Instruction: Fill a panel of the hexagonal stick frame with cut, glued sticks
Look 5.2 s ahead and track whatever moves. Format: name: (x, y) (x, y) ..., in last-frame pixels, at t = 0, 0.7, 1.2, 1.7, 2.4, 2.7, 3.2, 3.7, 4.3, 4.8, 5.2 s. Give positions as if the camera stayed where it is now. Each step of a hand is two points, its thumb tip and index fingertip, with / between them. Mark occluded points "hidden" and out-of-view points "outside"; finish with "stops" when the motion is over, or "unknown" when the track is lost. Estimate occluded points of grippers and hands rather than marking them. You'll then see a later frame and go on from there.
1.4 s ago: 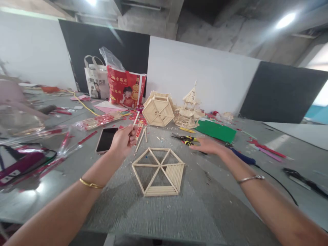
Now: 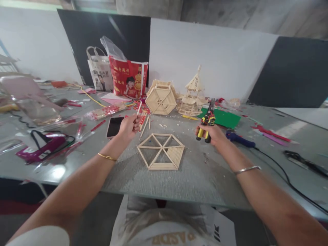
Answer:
yellow and black handled snips: (208, 121) (197, 123) (196, 123) (195, 124) (195, 125) (192, 126) (192, 127) (189, 127) (193, 124) (195, 125) (196, 126)
wooden stick: (138, 111) (145, 113) (148, 114) (147, 113) (143, 111) (144, 113) (145, 115) (145, 114) (142, 113) (136, 111) (139, 112)
left hand: (140, 115)/(140, 117) (144, 117)/(144, 119) (148, 117)/(147, 120) (146, 117)/(146, 119) (141, 116)/(142, 119) (142, 116)/(142, 120) (143, 118)/(144, 122) (144, 117)/(144, 122) (142, 117)/(142, 120) (137, 115)/(136, 117) (139, 115)/(138, 119)
right hand: (197, 124)/(198, 126) (193, 129)/(200, 125) (192, 130)/(199, 126) unknown

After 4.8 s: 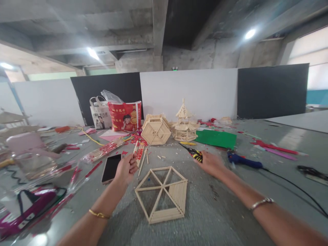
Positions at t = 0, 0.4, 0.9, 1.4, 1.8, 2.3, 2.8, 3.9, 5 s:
yellow and black handled snips: (196, 154) (197, 154) (192, 159) (199, 154) (196, 149) (190, 153) (182, 165) (178, 172) (177, 171)
wooden stick: (135, 149) (137, 150) (137, 150) (138, 149) (142, 147) (148, 152) (153, 155) (154, 160) (154, 158)
left hand: (136, 153)/(135, 156) (138, 153)/(137, 157) (138, 154)/(138, 157) (138, 153)/(137, 157) (141, 153)/(141, 157) (147, 155)/(146, 159) (153, 156)/(151, 162) (156, 158)/(156, 165) unknown
right hand: (195, 159)/(200, 155) (197, 159)/(202, 155) (193, 166)/(195, 159) (200, 160)/(204, 154) (196, 156)/(199, 150) (194, 161)/(194, 153) (182, 172)/(183, 165) (177, 180)/(181, 178) (177, 177)/(179, 176)

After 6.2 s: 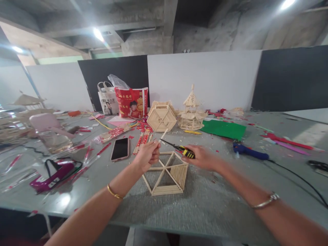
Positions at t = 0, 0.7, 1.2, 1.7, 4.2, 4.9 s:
yellow and black handled snips: (184, 151) (203, 139) (203, 139) (203, 139) (201, 142) (187, 144)
wooden stick: (159, 141) (163, 144) (152, 145) (159, 147) (174, 179) (171, 158)
left hand: (158, 139)/(157, 145) (163, 140)/(160, 148) (155, 140)/(155, 141) (160, 142)/(160, 144) (173, 181)/(176, 186) (175, 159)/(174, 163)
right hand: (183, 156)/(184, 152) (172, 141)/(168, 144) (177, 139)/(177, 140) (199, 149)/(206, 147) (200, 146)/(211, 146) (201, 146)/(200, 141)

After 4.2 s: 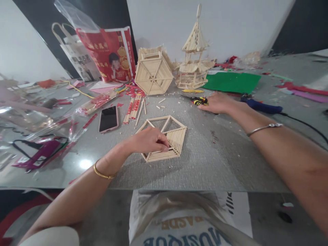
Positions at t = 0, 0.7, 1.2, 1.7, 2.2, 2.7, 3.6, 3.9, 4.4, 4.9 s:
wooden stick: (167, 147) (162, 125) (149, 114) (152, 115) (150, 117) (150, 117) (152, 116) stops
left hand: (166, 149)/(169, 152) (167, 126)/(165, 131) (153, 111)/(150, 116) (156, 116)/(153, 119) (153, 117)/(152, 120) (152, 117)/(152, 119) (152, 115)/(154, 116) stops
right hand: (197, 107)/(209, 106) (200, 107)/(199, 100) (182, 123)/(186, 112) (178, 129)/(181, 117) (177, 131)/(179, 119) stops

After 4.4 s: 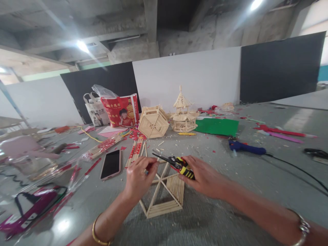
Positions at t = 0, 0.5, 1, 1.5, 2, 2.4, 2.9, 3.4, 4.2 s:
yellow and black handled snips: (180, 165) (180, 166) (180, 166) (180, 164) (178, 162) (179, 161) (196, 148) (198, 151) (199, 150)
wooden stick: (157, 162) (157, 162) (157, 162) (156, 160) (155, 158) (158, 158) (167, 177) (171, 194) (172, 198)
left hand: (156, 163)/(157, 164) (156, 162)/(157, 164) (156, 162)/(157, 164) (156, 162)/(158, 164) (155, 159)/(157, 159) (157, 160)/(160, 160) (170, 182)/(170, 184) (171, 198)/(173, 200) (172, 200)/(174, 206)
right hand: (180, 175)/(179, 164) (179, 176)/(179, 163) (180, 176)/(179, 163) (183, 174)/(179, 162) (182, 171)/(177, 159) (183, 170)/(179, 163) (194, 157)/(201, 150) (195, 157)/(203, 151) (196, 156)/(205, 151)

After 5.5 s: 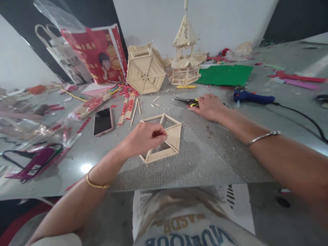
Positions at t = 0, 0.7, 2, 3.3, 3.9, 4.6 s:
yellow and black handled snips: (193, 103) (180, 111) (173, 118) stops
wooden stick: (163, 134) (147, 114) stops
left hand: (165, 138)/(164, 140) (151, 116)/(149, 116) (151, 118)/(147, 119) (150, 116)/(146, 119) stops
right hand: (190, 107)/(198, 102) (177, 118)/(178, 109) (175, 127)/(172, 115) (174, 127)/(171, 116) (173, 128)/(171, 117) (173, 128)/(172, 119)

